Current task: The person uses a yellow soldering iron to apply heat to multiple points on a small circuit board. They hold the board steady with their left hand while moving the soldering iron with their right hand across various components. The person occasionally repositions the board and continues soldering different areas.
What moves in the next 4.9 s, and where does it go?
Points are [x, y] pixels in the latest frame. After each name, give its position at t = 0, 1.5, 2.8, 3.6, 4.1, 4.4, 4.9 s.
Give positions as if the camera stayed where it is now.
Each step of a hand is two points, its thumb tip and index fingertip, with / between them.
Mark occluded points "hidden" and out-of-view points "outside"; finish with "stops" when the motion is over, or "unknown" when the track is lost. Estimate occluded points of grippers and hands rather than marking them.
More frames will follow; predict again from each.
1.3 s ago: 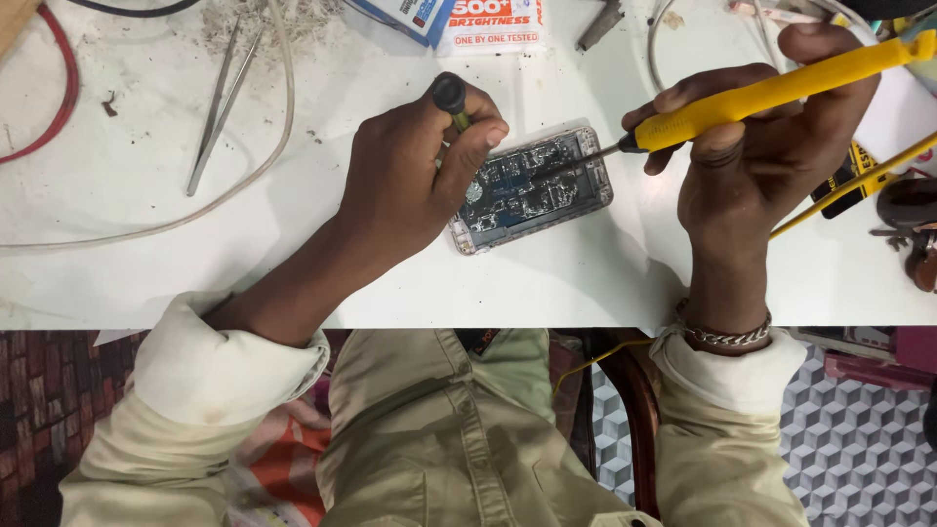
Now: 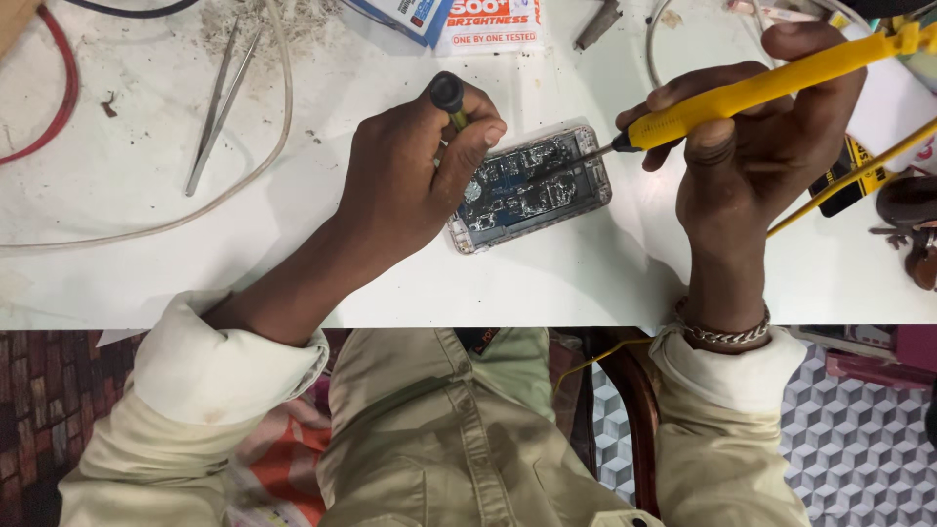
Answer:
yellow soldering iron: [732, 100] [734, 101] [760, 96] [757, 97] [755, 96] stops
right hand: [707, 133]/[768, 61] [707, 131]/[776, 60] [745, 127]/[803, 52] [740, 127]/[793, 60] [732, 127]/[768, 59] [729, 128]/[758, 69] [737, 121]/[757, 72]

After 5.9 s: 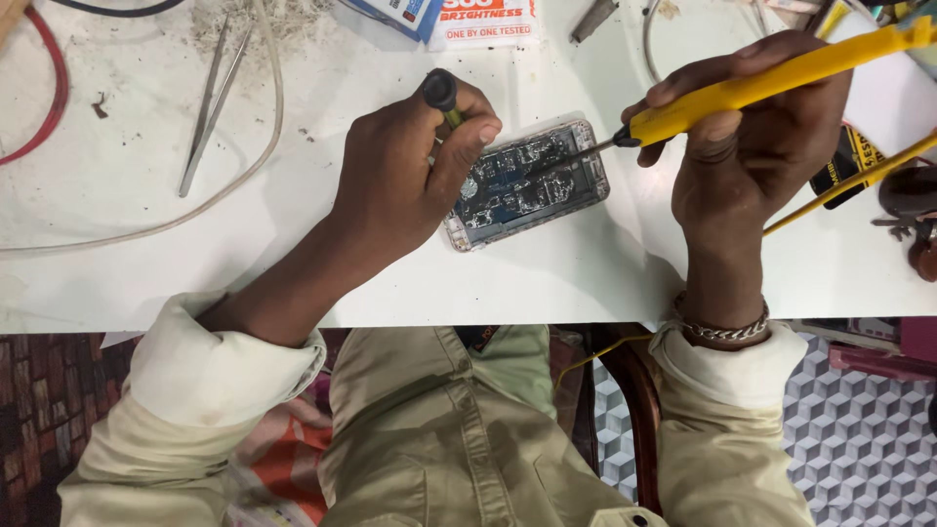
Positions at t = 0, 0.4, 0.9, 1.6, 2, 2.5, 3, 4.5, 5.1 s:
right hand: [718, 123]/[741, 73] [719, 125]/[746, 75] [720, 122]/[743, 71] [719, 122]/[739, 71] [713, 127]/[734, 74] [713, 123]/[735, 68] [711, 125]/[736, 72] [732, 109]/[750, 57] [724, 114]/[746, 58]

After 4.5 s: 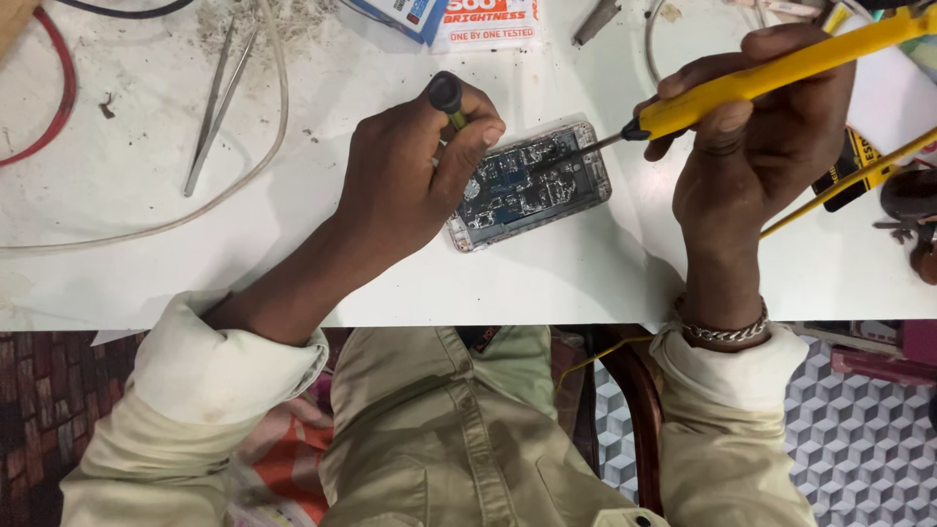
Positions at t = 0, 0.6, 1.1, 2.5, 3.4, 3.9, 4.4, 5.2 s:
yellow soldering iron: [736, 88] [733, 89] [735, 91] [774, 109] [771, 101] [777, 106] [774, 98] [771, 114]
green screwdriver with black cap: [455, 116] [454, 114] [456, 112] [498, 149] [509, 112] [487, 93] [501, 95] [498, 99]
left hand: [497, 125]/[489, 124] [497, 126]/[485, 123] [492, 128]/[484, 106] [525, 160]/[508, 150] [535, 135]/[501, 136] [516, 103]/[502, 109] [534, 120]/[513, 107] [531, 117]/[513, 108]
right hand: [730, 113]/[747, 62] [722, 117]/[743, 63] [719, 119]/[734, 64] [712, 112]/[755, 76] [697, 101]/[762, 67] [741, 113]/[792, 45] [745, 103]/[796, 31] [727, 116]/[790, 58]

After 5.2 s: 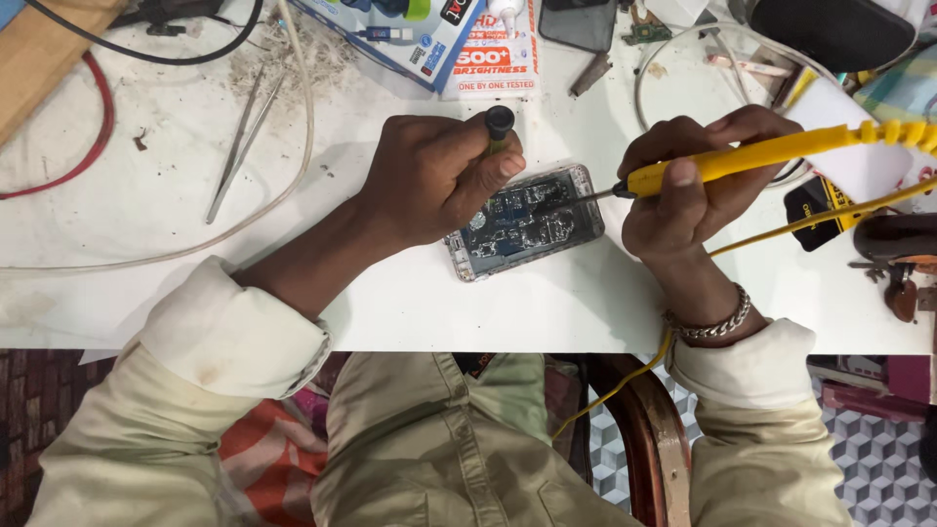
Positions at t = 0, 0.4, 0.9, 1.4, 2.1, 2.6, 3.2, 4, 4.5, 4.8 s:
yellow soldering iron: [722, 161] [720, 158] [719, 164] [716, 180] [721, 165] [719, 163] [721, 164] [717, 160] stops
left hand: [523, 162]/[508, 156] [518, 159]/[504, 155] [514, 150]/[490, 160] [512, 145]/[493, 152] [514, 154]/[490, 161] [516, 154]/[492, 158] [516, 151]/[489, 157] [515, 147]/[489, 153] [510, 148]/[480, 159] [511, 146]/[482, 157]
right hand: [686, 162]/[733, 118] [677, 158]/[726, 121] [670, 159]/[720, 130] [657, 166]/[709, 146] [678, 156]/[717, 131] [679, 157]/[713, 135] [681, 158]/[718, 132] [674, 154]/[713, 136] [667, 139]/[717, 114] [663, 145]/[706, 126]

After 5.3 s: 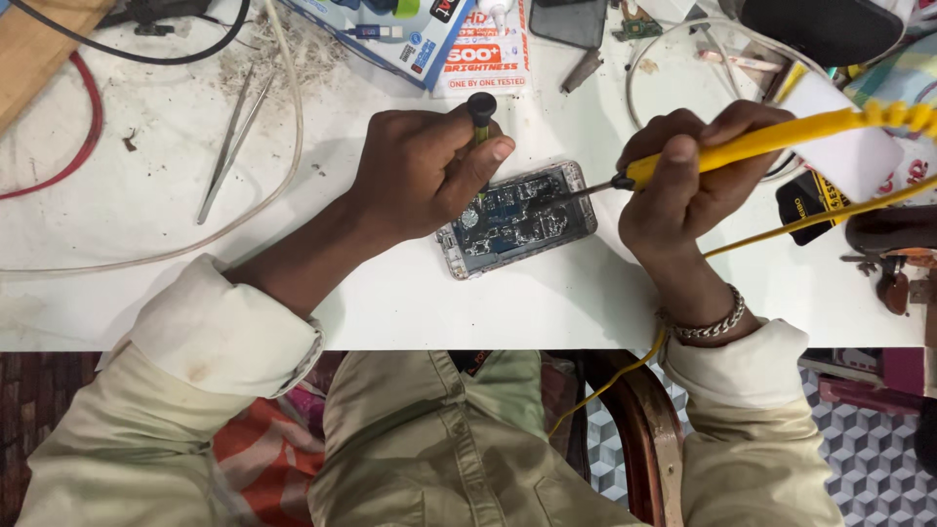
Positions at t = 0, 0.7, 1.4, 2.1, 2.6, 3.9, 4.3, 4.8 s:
right hand: [683, 137]/[713, 126] [666, 148]/[698, 139] [665, 148]/[695, 140] [671, 148]/[708, 141] [674, 148]/[705, 144] [677, 142]/[711, 134] [674, 135]/[710, 123] [671, 137]/[705, 126]

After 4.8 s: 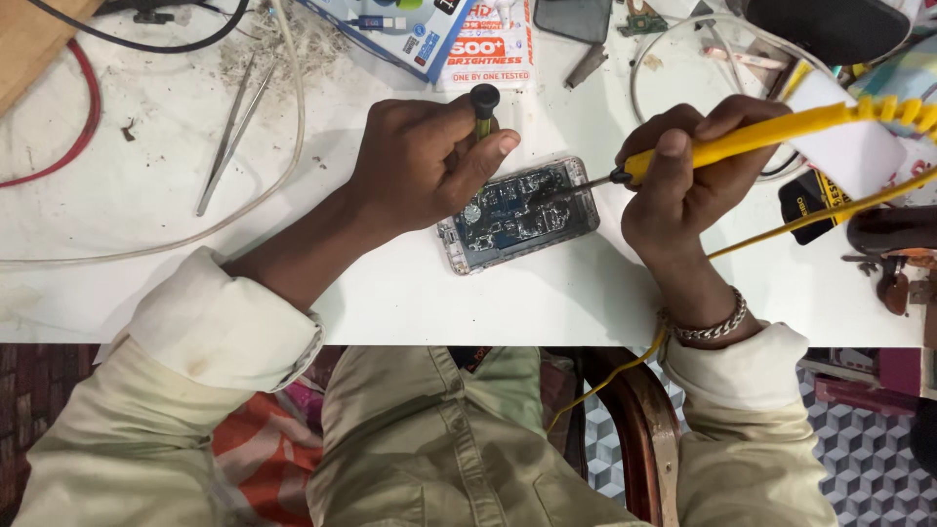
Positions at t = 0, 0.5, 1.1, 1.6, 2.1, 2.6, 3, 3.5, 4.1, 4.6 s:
right hand: [676, 133]/[710, 123] [698, 135]/[723, 123] [701, 138]/[723, 123] [699, 142]/[716, 134] [700, 140]/[718, 132] [699, 143]/[719, 134] stops

